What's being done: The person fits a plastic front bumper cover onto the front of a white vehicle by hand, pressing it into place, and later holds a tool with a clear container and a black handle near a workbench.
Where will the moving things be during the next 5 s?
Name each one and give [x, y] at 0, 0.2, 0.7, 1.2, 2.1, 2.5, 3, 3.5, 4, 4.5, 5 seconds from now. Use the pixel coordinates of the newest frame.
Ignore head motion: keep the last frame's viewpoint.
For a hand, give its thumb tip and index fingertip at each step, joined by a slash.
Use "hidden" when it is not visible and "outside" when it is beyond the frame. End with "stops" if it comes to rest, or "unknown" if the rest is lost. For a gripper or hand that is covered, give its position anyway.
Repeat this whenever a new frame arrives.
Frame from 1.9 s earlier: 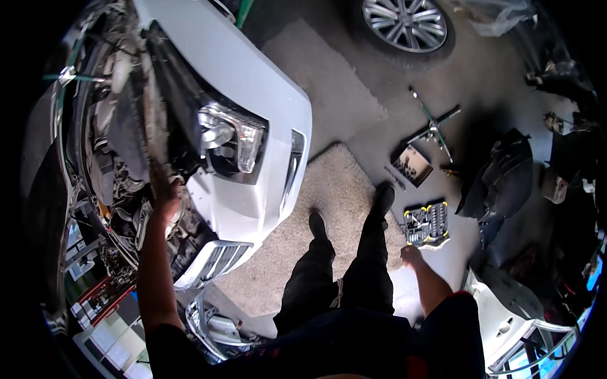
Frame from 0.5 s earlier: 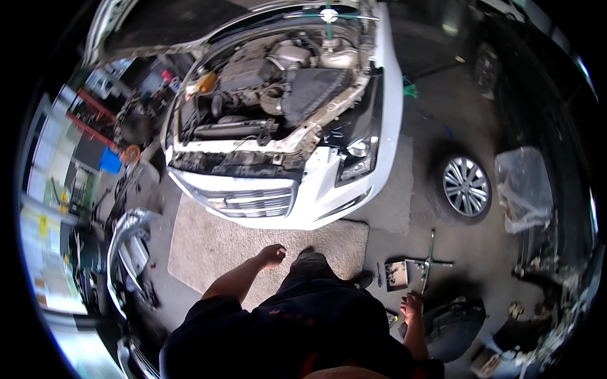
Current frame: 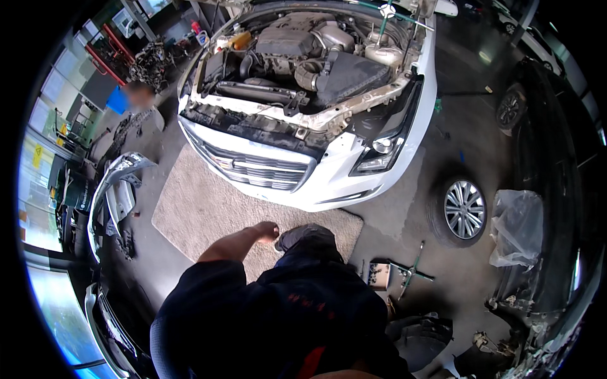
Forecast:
left hand: [277, 234]/[277, 234] [277, 223]/[278, 223] [256, 198]/[254, 200] [253, 200]/[252, 202] [285, 252]/[287, 251] [338, 250]/[337, 246] [350, 267]/[348, 262] [370, 330]/[366, 327] [385, 347]/[385, 342] outside outside
right hand: [378, 311]/[377, 310] [372, 309]/[370, 309] [331, 311]/[329, 311] [310, 320]/[307, 319] [238, 342]/[238, 339] [255, 340]/[255, 336] [248, 331]/[248, 327] outside outside outside outside

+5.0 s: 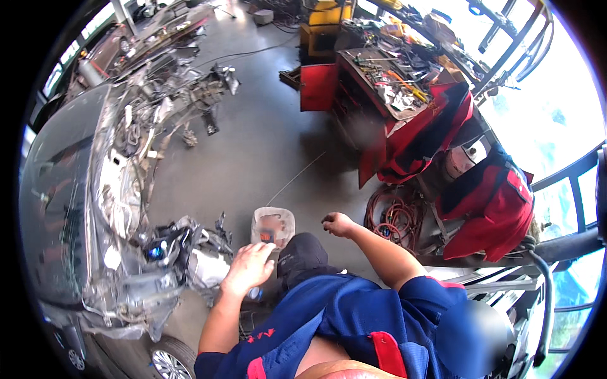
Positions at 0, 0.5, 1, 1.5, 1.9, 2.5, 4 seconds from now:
left hand: [270, 262]/[270, 247] [264, 139]/[264, 136] [248, 77]/[248, 78] [233, 51]/[233, 54] [216, 37]/[216, 39] [197, 68]/[196, 72] [153, 49]/[154, 50]
right hand: [325, 225]/[325, 226] [358, 175]/[359, 176] [311, 84]/[310, 87] [283, 43]/[283, 45] [277, 42]/[276, 44] [221, 9]/[220, 11] [171, 32]/[171, 33]

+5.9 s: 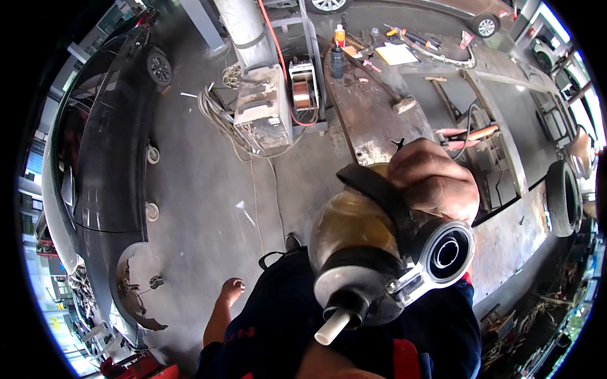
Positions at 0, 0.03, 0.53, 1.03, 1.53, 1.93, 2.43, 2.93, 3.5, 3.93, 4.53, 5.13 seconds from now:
clear drinking bottle with black lid and strap: [365, 246] [364, 249] [373, 268] [358, 271] [335, 262] [334, 261] [343, 263] [341, 258] [334, 252] [342, 253] [349, 254] [356, 254]
right hand: [405, 238]/[405, 202] [404, 240]/[402, 203] [424, 256]/[406, 206] [401, 262]/[389, 212] [366, 256]/[373, 215] [361, 248]/[361, 205] [374, 247]/[376, 220] [362, 232]/[365, 213] [358, 227]/[362, 206] [360, 224]/[369, 205] [367, 224]/[381, 209] [378, 225]/[391, 210]

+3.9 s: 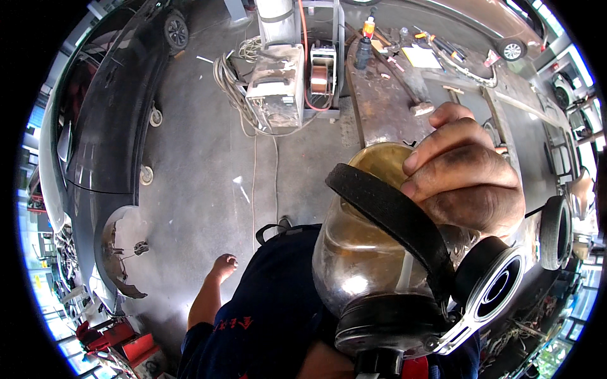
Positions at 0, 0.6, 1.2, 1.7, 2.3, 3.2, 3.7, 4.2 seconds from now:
clear drinking bottle with black lid and strap: [381, 256] [388, 257] [397, 258] [400, 257] [397, 252] [404, 249] stops
right hand: [418, 229]/[437, 211] [420, 229]/[444, 216] [431, 232]/[452, 220] [439, 234]/[457, 222] [431, 231]/[453, 218] [440, 229]/[461, 216] [441, 226]/[460, 213] [444, 224]/[463, 212]

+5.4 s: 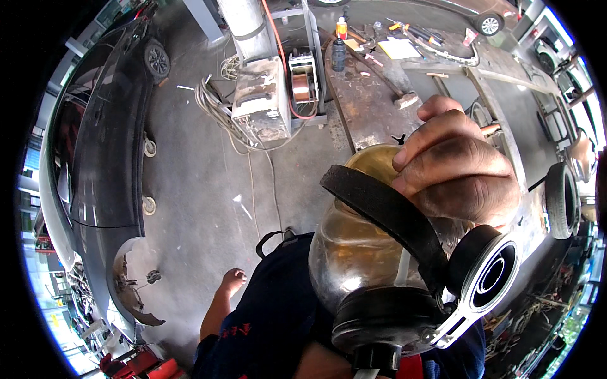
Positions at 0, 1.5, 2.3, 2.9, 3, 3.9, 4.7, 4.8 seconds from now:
clear drinking bottle with black lid and strap: [377, 252] [382, 265] [377, 268] [374, 270] [372, 271] [370, 290] [373, 271] [377, 270]
right hand: [417, 226]/[429, 210] [426, 243]/[436, 222] unknown

